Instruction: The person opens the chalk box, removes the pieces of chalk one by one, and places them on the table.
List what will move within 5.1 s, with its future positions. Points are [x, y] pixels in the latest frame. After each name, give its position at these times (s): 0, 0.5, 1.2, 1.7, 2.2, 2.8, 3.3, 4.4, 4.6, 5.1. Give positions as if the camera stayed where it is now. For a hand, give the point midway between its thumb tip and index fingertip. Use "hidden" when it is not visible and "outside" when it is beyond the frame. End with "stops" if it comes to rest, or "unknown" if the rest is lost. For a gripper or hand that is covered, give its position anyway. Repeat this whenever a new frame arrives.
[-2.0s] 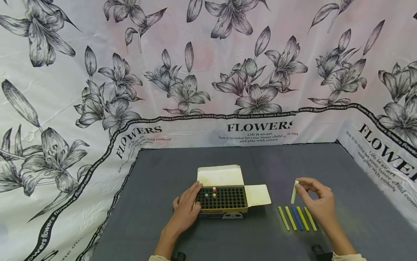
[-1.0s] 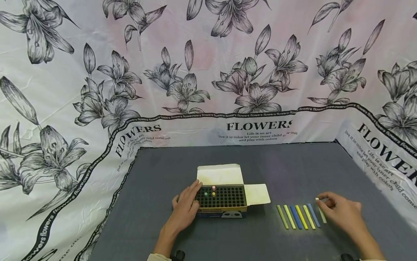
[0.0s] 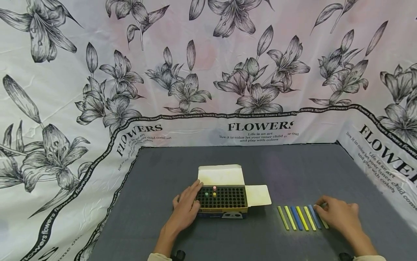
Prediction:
orange-yellow chalk stick: [215, 194] [215, 194] [215, 194] [215, 194] [215, 194] [214, 194] [215, 194] [218, 189] [222, 188] [242, 187]
right hand: [317, 204] [305, 185] [252, 182] [228, 189] [219, 194] [217, 194] [217, 194] [221, 185] [226, 183] [244, 180]

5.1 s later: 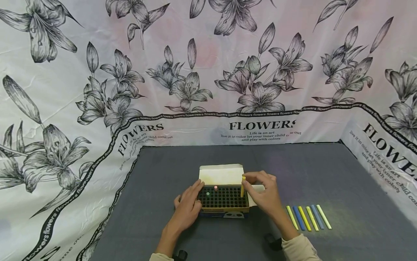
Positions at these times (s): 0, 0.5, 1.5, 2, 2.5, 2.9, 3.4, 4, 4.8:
orange-yellow chalk stick: [243, 187] [264, 188] [317, 197] [332, 209] [330, 215] stops
right hand: [246, 179] [267, 180] [318, 188] [329, 196] [324, 201] [325, 204] [326, 200] [303, 184] [244, 185]

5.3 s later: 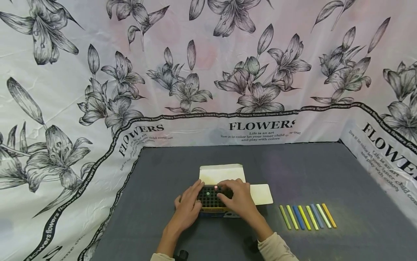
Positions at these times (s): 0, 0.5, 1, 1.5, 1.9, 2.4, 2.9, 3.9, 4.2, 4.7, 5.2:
pink chalk stick: [216, 187] [216, 187] [216, 187] [216, 187] [216, 185] [216, 184] [219, 182] [253, 184] [264, 186] [287, 188] [311, 194]
right hand: [221, 189] [220, 188] [219, 186] [219, 186] [218, 185] [217, 184] [221, 179] [255, 177] [267, 178] [290, 180] [312, 184]

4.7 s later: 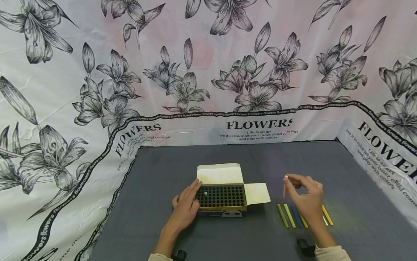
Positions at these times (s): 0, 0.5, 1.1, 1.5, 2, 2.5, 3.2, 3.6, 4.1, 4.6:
pink chalk stick: [285, 187] [308, 193] [329, 206] [332, 211] stops
right hand: [288, 179] [309, 182] [327, 193] [328, 198] [326, 200] [328, 197] [300, 183] [272, 184] [237, 189] [221, 190]

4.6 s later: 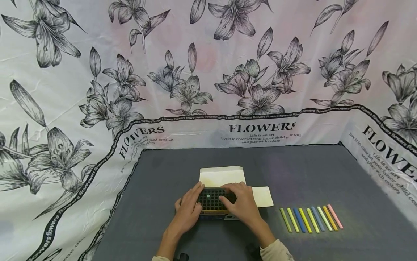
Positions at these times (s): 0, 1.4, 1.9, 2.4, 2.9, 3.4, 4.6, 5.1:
green chalk stick: [208, 196] [209, 196] [208, 194] [209, 191] [216, 189] [231, 187] [289, 190] [328, 198]
right hand: [224, 193] [212, 196] [211, 193] [212, 189] [220, 185] [235, 181] [292, 183] [327, 188]

